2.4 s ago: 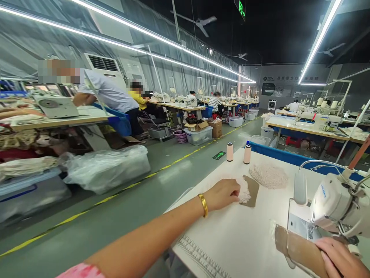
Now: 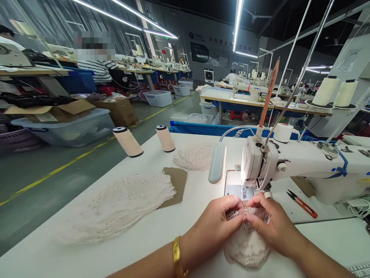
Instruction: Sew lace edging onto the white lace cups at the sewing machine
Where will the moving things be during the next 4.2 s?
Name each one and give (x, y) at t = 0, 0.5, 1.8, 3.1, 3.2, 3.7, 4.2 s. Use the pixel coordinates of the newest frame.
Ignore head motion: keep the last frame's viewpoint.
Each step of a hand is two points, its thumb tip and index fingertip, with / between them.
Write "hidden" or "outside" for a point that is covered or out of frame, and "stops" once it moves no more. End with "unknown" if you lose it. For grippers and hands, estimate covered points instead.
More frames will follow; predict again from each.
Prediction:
white lace cup: (247, 240) (248, 240) (250, 242) (247, 227) (247, 226) (247, 206) (247, 197)
left hand: (248, 214)/(238, 222) (251, 215)/(244, 219) (242, 209)/(241, 220) (243, 209)/(242, 217) (243, 208)/(242, 216) (233, 222)/(234, 232) (236, 205)/(240, 209)
right hand: (247, 215)/(247, 211) (253, 210)/(251, 218) (250, 203)/(250, 207) (254, 202)/(245, 199) (254, 202)/(245, 197) (252, 225)/(254, 230) (256, 199)/(251, 200)

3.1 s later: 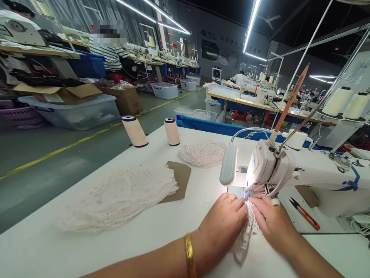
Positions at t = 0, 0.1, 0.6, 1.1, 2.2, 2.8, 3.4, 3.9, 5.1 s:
white lace cup: (246, 232) (246, 231) (248, 210) (249, 202) (250, 205) (250, 203) (249, 205) (246, 198) (241, 187)
left hand: (245, 212)/(243, 221) (245, 211)/(243, 220) (235, 225)/(235, 236) (238, 208)/(242, 212) (247, 220)/(247, 231) (251, 201)/(241, 215) (243, 224)/(244, 232) (241, 214)/(243, 222) (240, 205)/(234, 203)
right hand: (256, 207)/(247, 202) (256, 206)/(247, 201) (254, 230)/(256, 236) (260, 204)/(255, 204) (257, 219)/(260, 231) (259, 207)/(250, 204) (259, 226)/(249, 231) (263, 219)/(248, 217) (263, 211)/(249, 202)

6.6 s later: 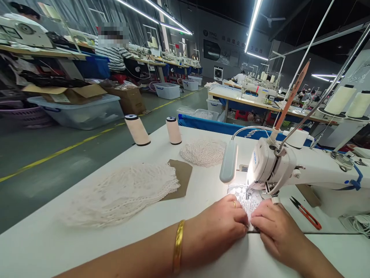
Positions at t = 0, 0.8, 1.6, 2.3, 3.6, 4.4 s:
white lace cup: (248, 202) (243, 190) (239, 187) (225, 237) (242, 248) outside
left hand: (244, 229)/(240, 241) (243, 208)/(239, 218) (236, 212)/(235, 201) (228, 201)/(227, 205) unknown
right hand: (263, 226)/(250, 227) (264, 214)/(248, 207) (257, 215)/(242, 206) outside (255, 218)/(254, 228) (270, 259)/(273, 269)

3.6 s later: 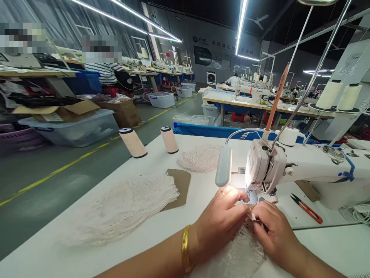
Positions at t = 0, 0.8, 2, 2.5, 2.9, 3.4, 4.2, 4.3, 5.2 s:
white lace cup: (246, 249) (277, 277) (253, 221) (254, 220) (255, 214) (255, 203) (252, 206) (252, 205) (252, 201)
right hand: (257, 218)/(256, 227) (272, 257)/(276, 266) (257, 210)/(248, 213) (258, 207)/(249, 207) (255, 215)/(250, 207) (258, 202)/(257, 210) (254, 221)/(254, 225) (254, 219)/(253, 223) (256, 211)/(250, 207)

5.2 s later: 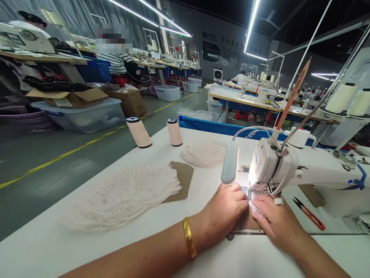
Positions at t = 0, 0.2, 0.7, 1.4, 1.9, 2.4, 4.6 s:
white lace cup: (253, 201) (253, 200) (243, 199) (247, 204) (245, 199) (245, 190) (203, 154)
left hand: (246, 204)/(245, 212) (242, 196)/(243, 204) (239, 212)/(229, 221) (246, 213)/(243, 223) (243, 218)/(248, 228) (247, 202)/(247, 210) unknown
right hand: (257, 212)/(251, 207) (258, 210)/(251, 200) (260, 213)/(250, 209) (262, 214)/(253, 217) (261, 217)/(251, 219) (260, 208)/(251, 198) (259, 213)/(253, 205)

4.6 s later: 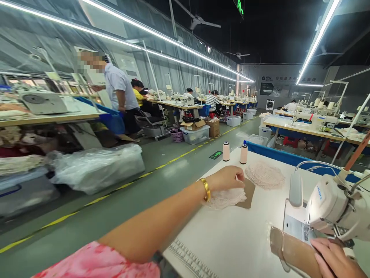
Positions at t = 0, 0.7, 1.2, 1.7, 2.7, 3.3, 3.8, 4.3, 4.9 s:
white lace cup: hidden (239, 217) outside outside outside outside outside (308, 277) (307, 270)
right hand: (317, 256)/(309, 243) (307, 271)/(299, 245) outside/(312, 277) (315, 254)/(317, 266) (317, 254)/(313, 259) (316, 251)/(316, 262) (313, 243)/(312, 248) (319, 248)/(307, 243) (321, 246)/(309, 238)

